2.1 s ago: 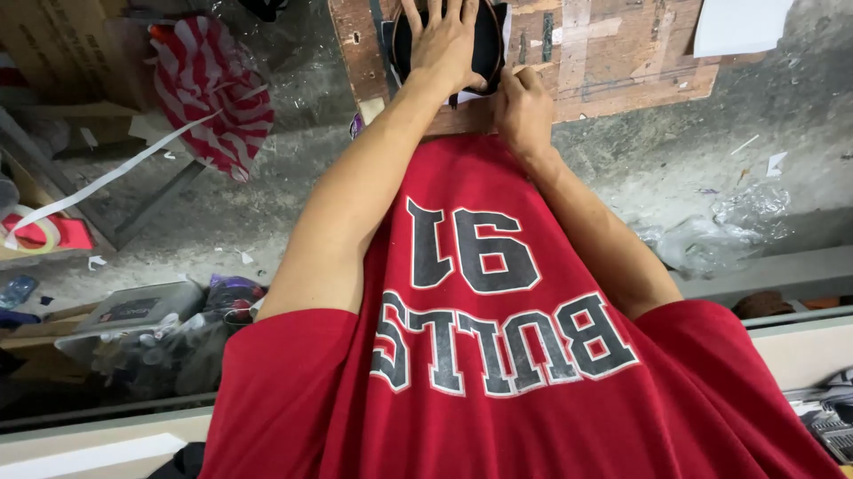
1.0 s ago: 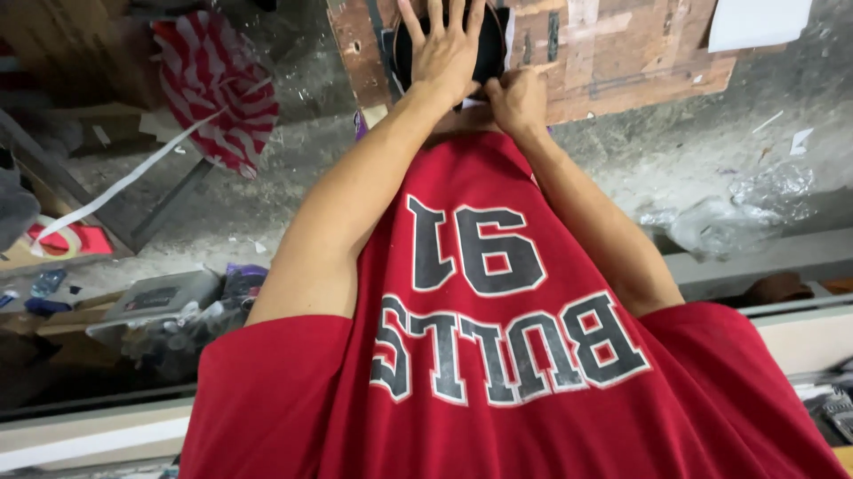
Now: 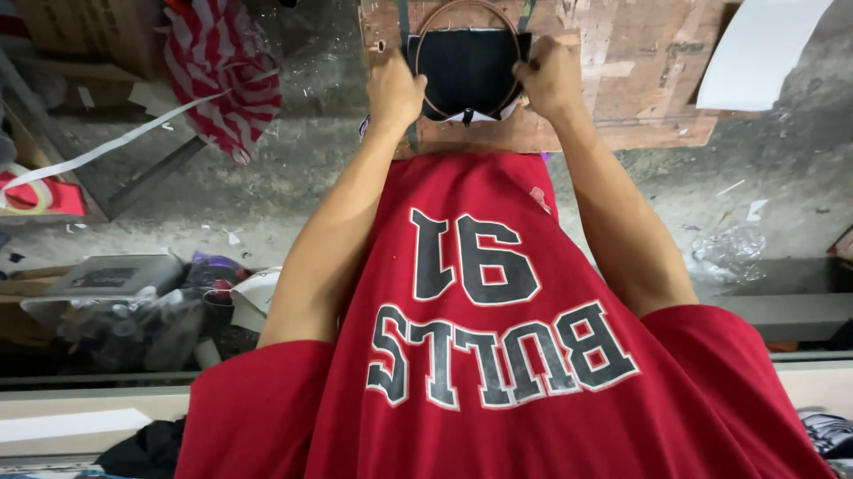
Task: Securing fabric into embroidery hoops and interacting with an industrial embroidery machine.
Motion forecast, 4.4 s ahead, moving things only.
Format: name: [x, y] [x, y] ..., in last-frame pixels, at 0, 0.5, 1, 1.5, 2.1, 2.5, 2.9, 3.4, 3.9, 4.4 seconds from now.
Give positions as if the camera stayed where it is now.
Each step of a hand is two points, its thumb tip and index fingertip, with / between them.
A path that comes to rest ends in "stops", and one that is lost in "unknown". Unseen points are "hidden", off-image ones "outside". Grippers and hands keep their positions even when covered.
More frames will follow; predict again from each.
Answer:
brown embroidery hoop with black cap panel: [467, 67] [473, 67] [475, 62] [469, 57] [468, 53] [469, 53] [462, 50] [505, 71] outside outside
left hand: [423, 75]/[402, 63] [428, 89]/[418, 87] [434, 32]/[417, 32] [436, 105]/[427, 113] [440, 100]/[421, 99] [421, 82]/[416, 70] [419, 79]/[417, 68] [456, 73]/[446, 54] outside outside
right hand: [521, 67]/[538, 69] [524, 72]/[537, 82] [513, 34]/[523, 40] [505, 102]/[523, 62] [500, 98]/[529, 64] [518, 40]/[534, 24] [481, 21]/outside [569, 64]/[584, 48] outside outside

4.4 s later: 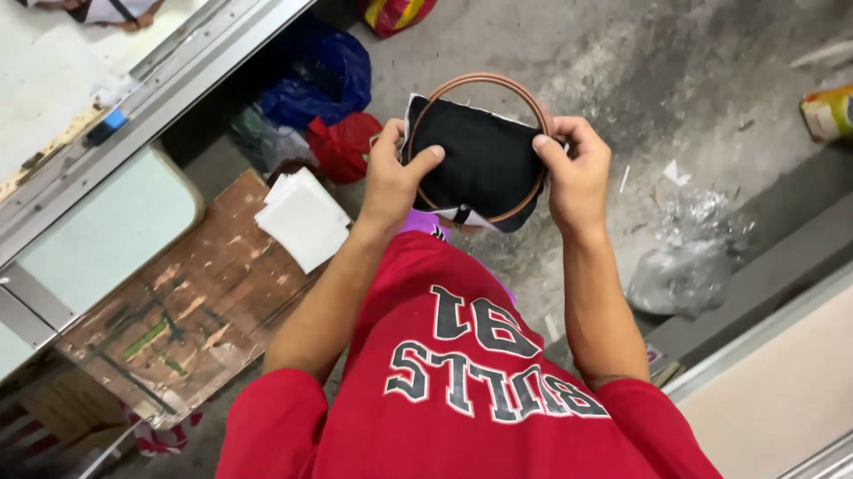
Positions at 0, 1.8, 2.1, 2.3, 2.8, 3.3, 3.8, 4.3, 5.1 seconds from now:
left hand: [435, 149]/[421, 138] outside outside outside outside outside outside outside outside

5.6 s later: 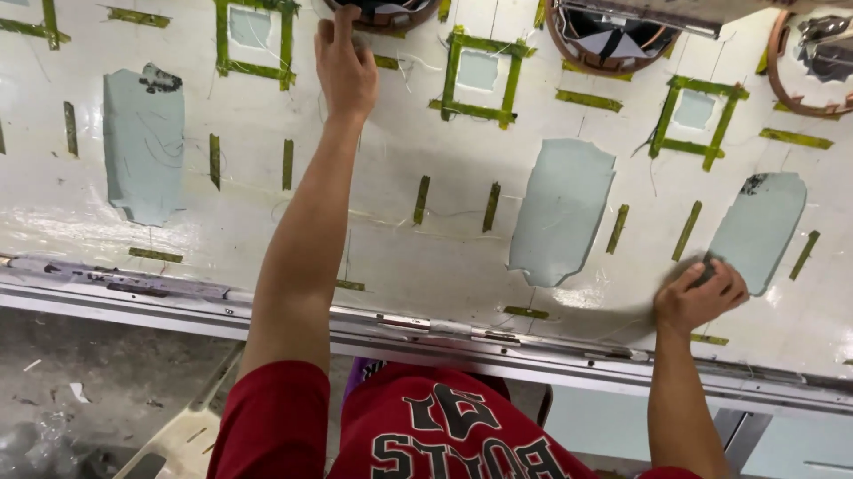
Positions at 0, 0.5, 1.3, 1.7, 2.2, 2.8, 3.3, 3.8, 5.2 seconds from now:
left hand: [353, 46]/[359, 17] [359, 43]/[362, 14] [370, 50]/[363, 15] [379, 49]/[372, 8] [167, 101]/[167, 82] [175, 408]/[186, 404] [179, 421]/[192, 415] outside outside
right hand: [708, 268]/[711, 264] [706, 272]/[712, 269] [713, 271]/[713, 268] [690, 255]/[703, 257] [412, 255]/[428, 242] [141, 173]/[138, 158] outside outside outside

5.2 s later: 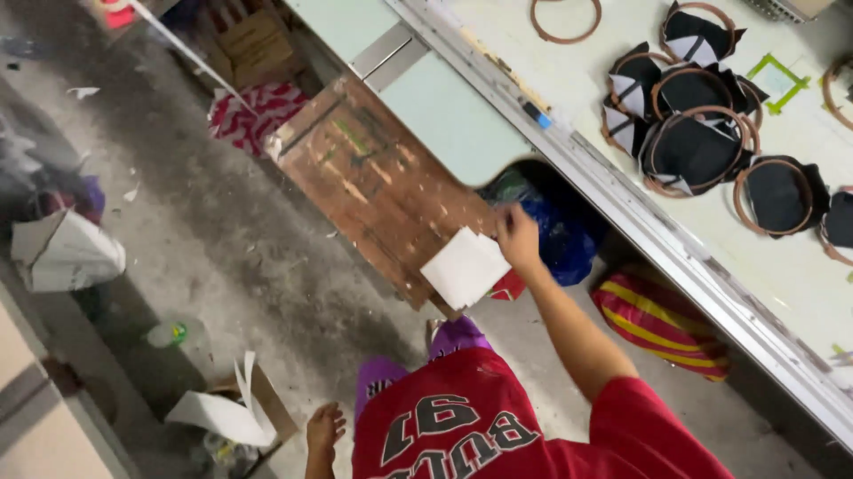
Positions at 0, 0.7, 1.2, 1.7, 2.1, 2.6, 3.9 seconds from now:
brown outer hoop ring: [565, 13] [560, 5] [355, 57] [360, 143] [331, 118] [334, 134] [335, 139]
thin brown inner hoop ring: hidden outside [368, 74] [371, 148] [467, 128] [454, 135] [454, 135]
left hand: [336, 410]/[341, 411] [204, 119]/[206, 117] [353, 34]/[368, 51] [332, 75]/[340, 74] [332, 172]/[335, 171] [322, 127]/[327, 128] [426, 1]/outside
right hand: [504, 222]/[506, 222] [527, 20]/[535, 11] [414, 108]/[409, 114] [396, 164]/[398, 168] [465, 156]/[479, 173] [368, 161]/[381, 158] [365, 155]/[377, 150]

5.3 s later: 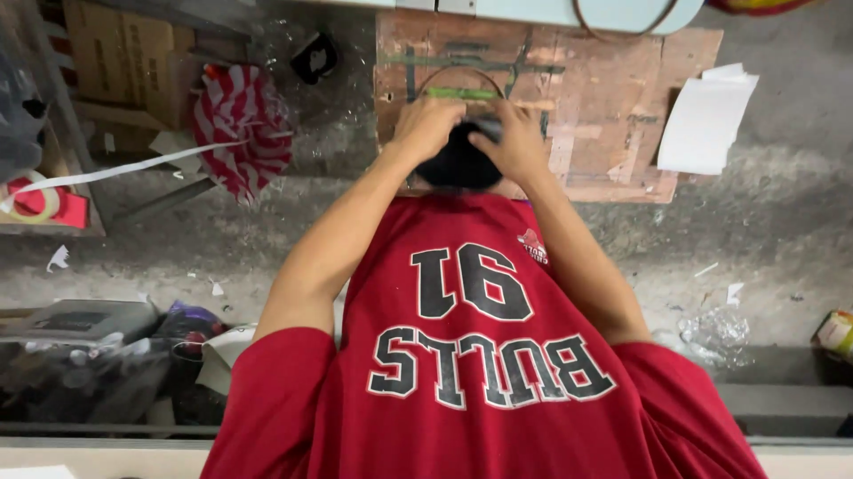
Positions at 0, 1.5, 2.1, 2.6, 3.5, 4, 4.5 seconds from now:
black cap panel with white backing: [461, 156] [460, 126] [451, 111] [453, 119] [459, 119] stops
left hand: [450, 117]/[455, 124] [469, 101]/[464, 90] [442, 122]/[440, 84] [446, 139]/[452, 91] [443, 140]/[456, 91] [449, 144]/[458, 90] [449, 147]/[457, 91]
right hand: [479, 138]/[495, 104] [470, 98]/[473, 110] [460, 87]/[457, 85] [467, 102]/[467, 98] [465, 141]/[470, 98] [462, 147]/[473, 88] [463, 151]/[472, 89]

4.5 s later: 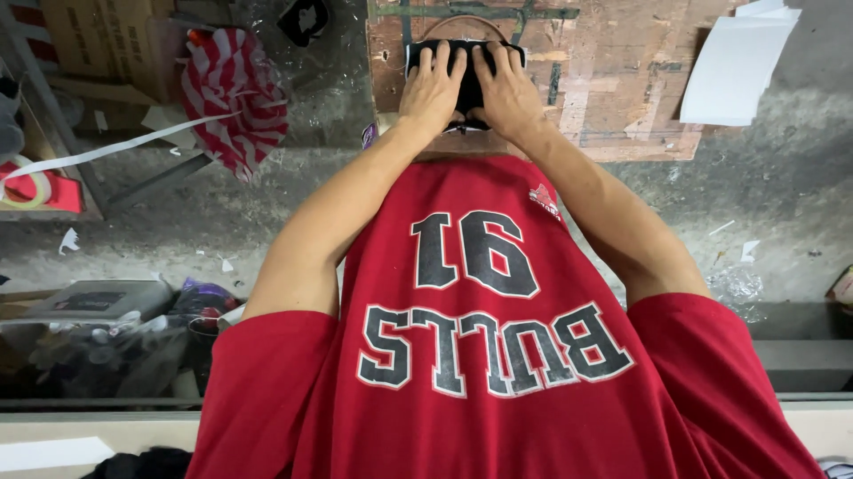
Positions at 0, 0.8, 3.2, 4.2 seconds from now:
left hand: [453, 113]/[460, 49] [454, 122]/[458, 51] [456, 65]/[460, 47] [454, 89]/[461, 40]
right hand: [469, 117]/[476, 46] [470, 115]/[474, 48] [575, 34]/[572, 24] [474, 82]/[471, 54]

